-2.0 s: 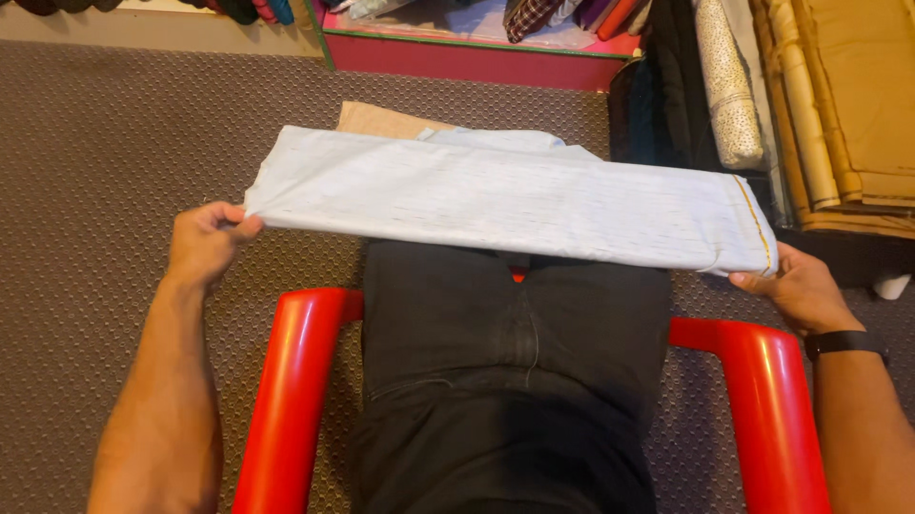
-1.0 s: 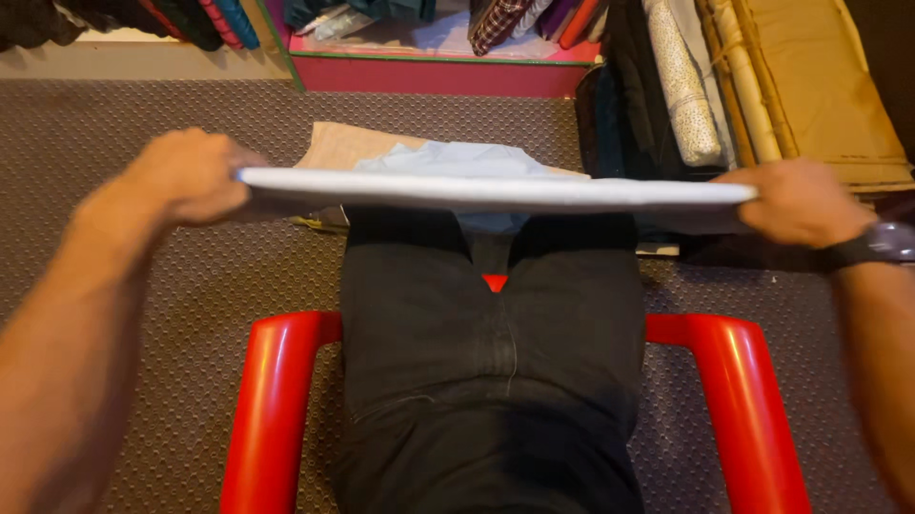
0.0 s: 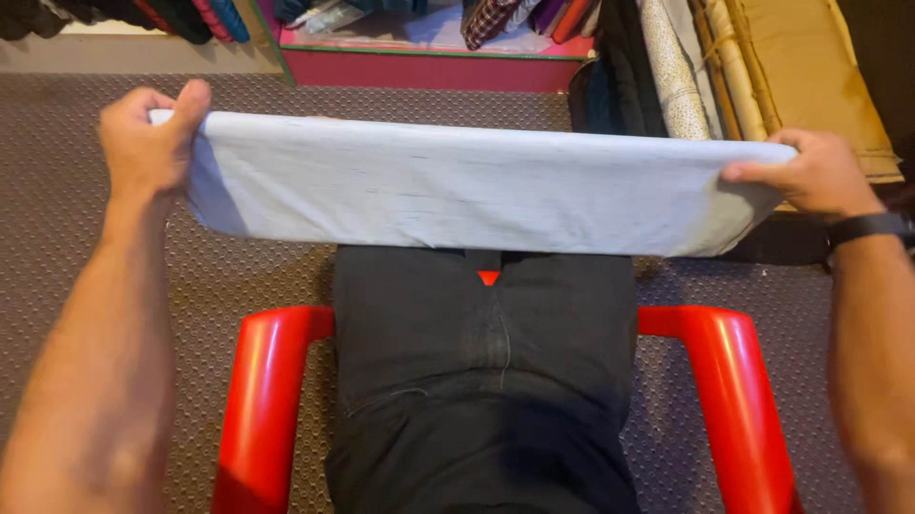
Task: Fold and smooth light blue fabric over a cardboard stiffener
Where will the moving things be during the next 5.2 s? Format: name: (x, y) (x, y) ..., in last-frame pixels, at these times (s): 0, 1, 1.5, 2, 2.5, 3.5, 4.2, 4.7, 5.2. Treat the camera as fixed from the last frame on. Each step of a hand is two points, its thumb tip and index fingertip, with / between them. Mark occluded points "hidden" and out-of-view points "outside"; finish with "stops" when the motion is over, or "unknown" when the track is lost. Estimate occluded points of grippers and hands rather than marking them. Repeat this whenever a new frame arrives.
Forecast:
light blue fabric bolt on cardboard stiffener: (479, 186) (478, 217) (489, 219) (468, 215) (466, 211) (469, 206) (470, 241) (466, 237) (493, 239)
left hand: (205, 91)/(186, 127) (286, 267)/(257, 197) (175, 209)/(198, 186) (256, 200)/(247, 205) (248, 268)/(243, 218) (267, 236)/(283, 189) (250, 213)/(244, 206) (244, 294)/(247, 236) (234, 290)/(227, 247)
right hand: (727, 177)/(759, 173) (678, 280)/(700, 218) (789, 222)/(772, 208) (699, 244)/(692, 236) (700, 286)/(701, 248) (699, 254)/(670, 206) (702, 225)/(710, 199) (722, 310)/(719, 265) (721, 315)/(733, 258)

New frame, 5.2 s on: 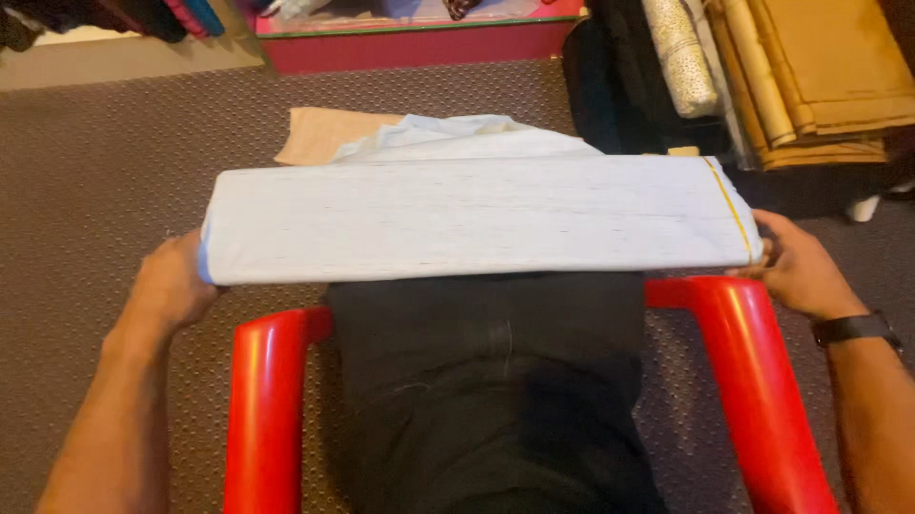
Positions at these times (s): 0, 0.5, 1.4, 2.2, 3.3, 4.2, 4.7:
light blue fabric bolt on cardboard stiffener: (479, 218) (475, 181) (448, 186) (456, 187) (455, 190) (469, 184) (447, 167)
left hand: (217, 294)/(205, 251) (170, 210)/(188, 187) (236, 220)/(233, 211) (232, 267)/(218, 241) (223, 265)/(205, 221) (153, 189)/(179, 177) (144, 172)/(144, 130)
right hand: (724, 279)/(734, 216) (781, 179)/(766, 157) (681, 225)/(691, 191) (717, 236)/(728, 210) (730, 224)/(751, 215) (784, 155)/(764, 130) (700, 208)/(696, 173)

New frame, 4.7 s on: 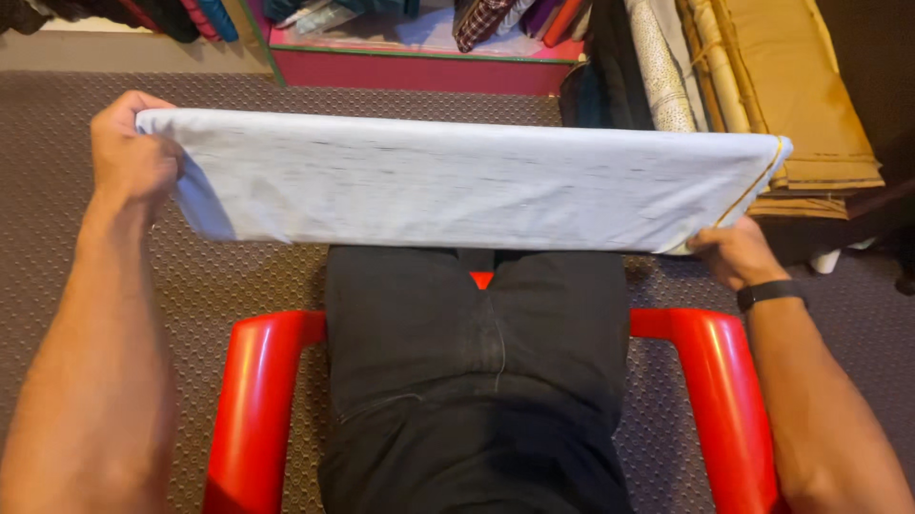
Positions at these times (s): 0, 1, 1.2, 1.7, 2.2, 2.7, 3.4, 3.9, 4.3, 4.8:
light blue fabric bolt on cardboard stiffener: (460, 184) (454, 211) (461, 209) (465, 211) (461, 214) (472, 202) (459, 199) (460, 206) (472, 213) (469, 193)
left hand: (169, 163)/(175, 124) (253, 190)/(232, 167) (239, 248)/(233, 196) (242, 276)/(230, 212) (300, 260)/(322, 197) (217, 174)/(239, 158) (250, 183)/(243, 185) (248, 186)/(239, 196) (271, 205)/(215, 182) (288, 207)/(294, 188)
right hand: (691, 244)/(688, 211) (693, 257)/(698, 252) (700, 278)/(707, 253) (707, 274)/(721, 241) (668, 271)/(658, 212) (767, 195)/(738, 186) (684, 241)/(669, 222) (699, 281)/(694, 257) (695, 285)/(697, 253) (712, 234)/(679, 196)

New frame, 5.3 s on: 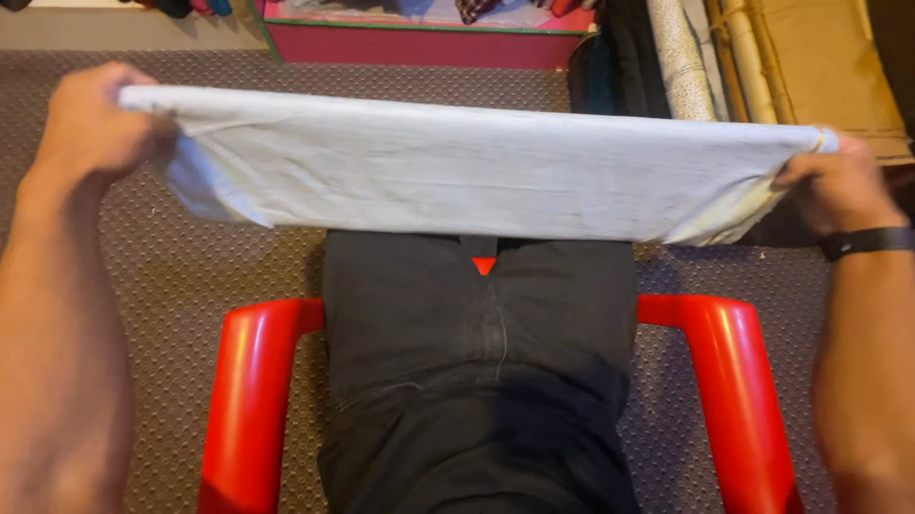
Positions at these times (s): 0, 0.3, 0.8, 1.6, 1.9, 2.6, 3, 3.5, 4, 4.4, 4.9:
light blue fabric bolt on cardboard stiffener: (472, 170) (463, 168) (474, 163) (479, 193) (469, 190) (470, 174) (473, 174) (475, 190) (467, 189) (470, 192) (476, 188)
left hand: (166, 135)/(165, 104) (160, 162)/(135, 119) (203, 161)/(206, 162) (208, 184)/(199, 212) (296, 244)/(288, 176) (168, 138)/(202, 114) (173, 134)/(199, 111) (218, 134)/(211, 111) (455, 201)/(447, 165) (374, 155)/(343, 132) (235, 122)/(212, 147)
right hand: (783, 186)/(778, 146) (689, 243)/(686, 194) (708, 253)/(715, 237) (731, 273)/(719, 250) (679, 267)/(683, 195) (738, 224)/(732, 181) (704, 264)/(713, 250) (716, 274)/(711, 253) (558, 215)/(552, 170) (558, 177)/(584, 148) (689, 183)/(699, 204)

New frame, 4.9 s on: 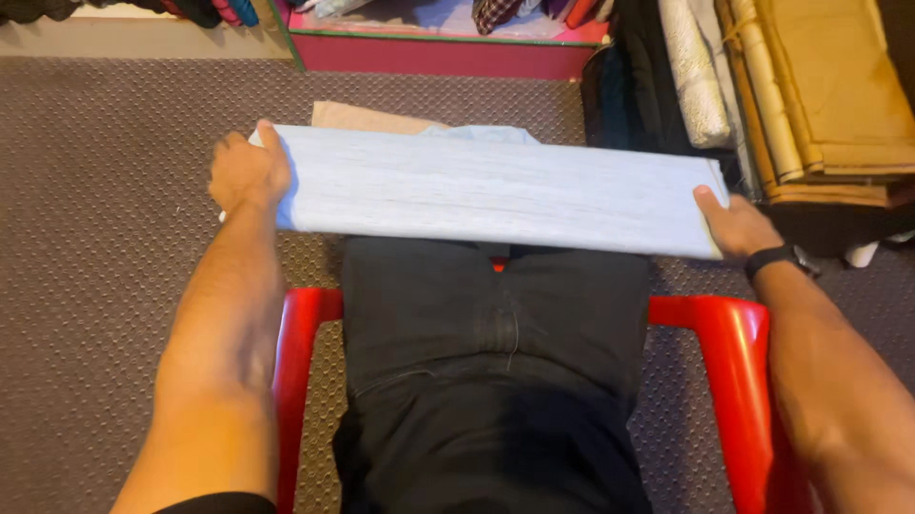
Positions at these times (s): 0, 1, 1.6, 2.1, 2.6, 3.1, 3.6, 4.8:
light blue fabric bolt on cardboard stiffener: (489, 191) (480, 192) (484, 193) (478, 172) (478, 182) (479, 191) (480, 192) (496, 157)
left hand: (265, 126)/(241, 150) (320, 241)/(353, 177) (277, 164)/(288, 159) (234, 174)/(231, 136) (268, 185)/(253, 177) (262, 192)/(251, 179) (333, 234)/(308, 165) (268, 56)/(243, 93)
right hand: (697, 189)/(708, 210) (578, 265)/(596, 183) (666, 187)/(654, 187) (757, 221)/(731, 173) (704, 252)/(708, 221) (736, 273)/(729, 252) (700, 283)/(710, 209) (731, 180)/(774, 155)

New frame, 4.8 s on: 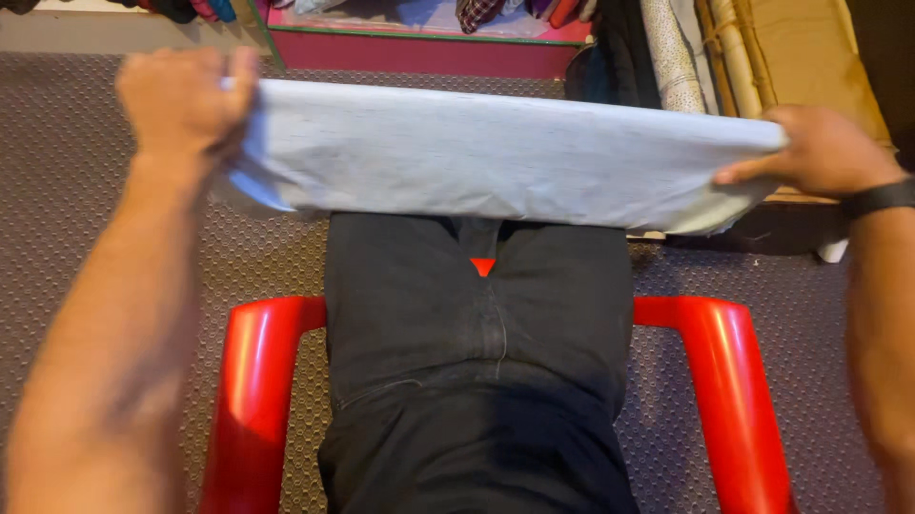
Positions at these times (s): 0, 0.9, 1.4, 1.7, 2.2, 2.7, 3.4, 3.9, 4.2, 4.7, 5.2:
light blue fabric bolt on cardboard stiffener: (486, 157) (462, 159) (473, 191) (469, 185) (492, 174) (487, 173) (479, 176) (487, 174) (470, 195) stops
left hand: (248, 50)/(222, 89) (187, 98)/(195, 151) (299, 192)/(248, 130) (254, 219)/(271, 174) (333, 149)/(336, 107) (245, 58)/(233, 100) (163, 79)/(158, 93) (201, 146)/(208, 150) (225, 168)/(231, 202) (234, 248)/(227, 210) (242, 255)/(230, 219)
right hand: (719, 181)/(761, 156) (701, 243)/(705, 225) (678, 280)/(715, 188) (697, 238)/(671, 190) (680, 177)/(681, 149) (679, 135)/(729, 143) (757, 102)/(762, 153) (771, 137)/(775, 143) (695, 219)/(689, 214) (715, 265)/(716, 234) (725, 263)/(746, 242)

